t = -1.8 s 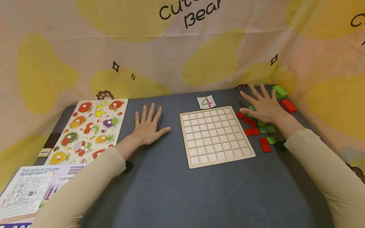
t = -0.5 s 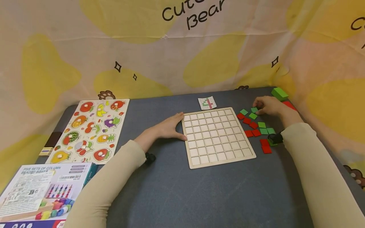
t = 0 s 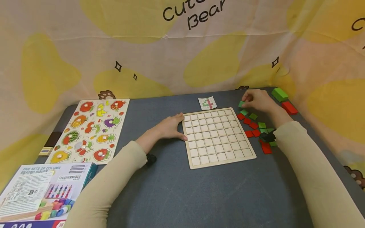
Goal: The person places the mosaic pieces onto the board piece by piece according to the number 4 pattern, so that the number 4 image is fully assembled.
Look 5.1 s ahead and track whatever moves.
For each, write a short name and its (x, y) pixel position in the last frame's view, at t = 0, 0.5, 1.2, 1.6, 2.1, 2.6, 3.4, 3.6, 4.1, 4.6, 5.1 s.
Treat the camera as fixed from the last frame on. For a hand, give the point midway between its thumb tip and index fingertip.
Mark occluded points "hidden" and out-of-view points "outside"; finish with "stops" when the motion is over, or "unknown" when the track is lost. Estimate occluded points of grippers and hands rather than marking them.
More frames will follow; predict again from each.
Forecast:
green square mosaic tile: (242, 104) (216, 111) (214, 114) stops
green square mosaic tile: (244, 113) (244, 113) (244, 113) (244, 113) (244, 113) (242, 109) (210, 118) stops
right hand: (241, 104) (214, 110) (213, 113) (233, 105) (242, 112) (243, 108) (208, 117) (207, 119) (212, 114) (247, 111) (250, 117)

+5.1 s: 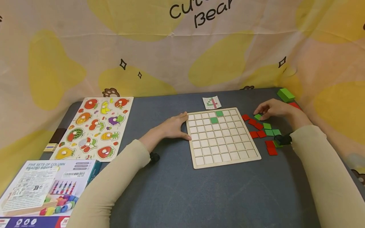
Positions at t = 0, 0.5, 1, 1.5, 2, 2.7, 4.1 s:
green square mosaic tile: (258, 117) (254, 113) (216, 123) (209, 128) stops
green square mosaic tile: (267, 126) (267, 126) (267, 126) (267, 126) (267, 126) (267, 125) (203, 135)
right hand: (255, 117) (251, 113) (213, 120) (206, 126) (219, 119) (265, 124) (200, 133)

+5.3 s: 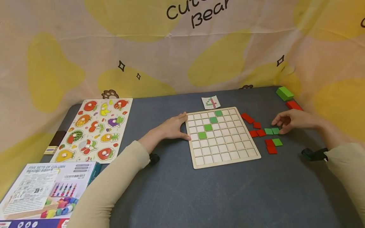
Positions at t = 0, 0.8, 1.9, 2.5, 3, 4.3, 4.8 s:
green square mosaic tile: (276, 130) (262, 121) (204, 142) stops
green square mosaic tile: (277, 142) (277, 142) (277, 142) (277, 142) (277, 142) (212, 137) (212, 141)
right hand: (273, 129) (259, 121) (202, 142) (232, 130) (272, 138) (210, 136) (210, 142)

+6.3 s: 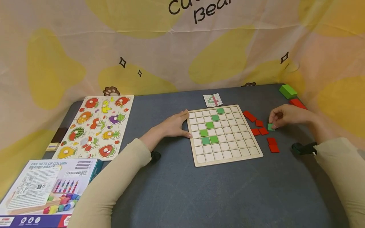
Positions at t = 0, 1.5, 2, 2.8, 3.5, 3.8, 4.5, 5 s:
green square mosaic tile: (271, 127) (222, 139) stops
red square mosaic tile: (247, 114) (247, 114) (247, 114) (247, 114) (229, 113) (224, 116) stops
right hand: (269, 126) (220, 138) (239, 112) (245, 113) (228, 110) (222, 112) (221, 116) (243, 111)

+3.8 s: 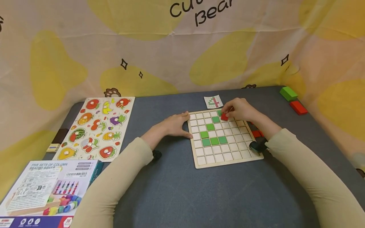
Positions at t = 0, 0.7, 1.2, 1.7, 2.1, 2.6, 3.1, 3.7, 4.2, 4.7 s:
red square mosaic tile: (252, 121) (252, 121) (252, 121) (252, 120) (244, 114) (226, 124) stops
red square mosaic tile: (260, 126) (260, 126) (260, 126) (260, 126) (260, 126) (260, 126) (260, 126) (260, 126) (260, 125) (236, 124)
right hand: (222, 114) (221, 117) (243, 113) (251, 120) (242, 113) (225, 123) (225, 123) (257, 123) (258, 124) (233, 124)

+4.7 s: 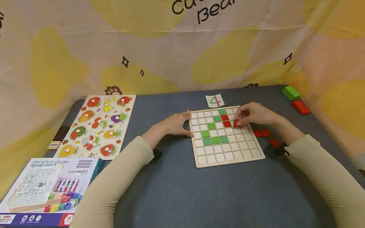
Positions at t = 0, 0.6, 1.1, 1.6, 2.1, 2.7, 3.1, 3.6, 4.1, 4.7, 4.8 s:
red square mosaic tile: (237, 123) (229, 130) stops
red square mosaic tile: (258, 134) (258, 134) (258, 134) (258, 133) (252, 123) (233, 138) stops
red square mosaic tile: (266, 133) (266, 133) (266, 133) (266, 133) (266, 133) (266, 133) (266, 133) (266, 133) (264, 130) (241, 137) (236, 141)
right hand: (235, 123) (228, 130) (241, 127) (255, 133) (249, 124) (230, 136) (230, 137) (258, 130) (263, 132) (239, 136) (236, 140)

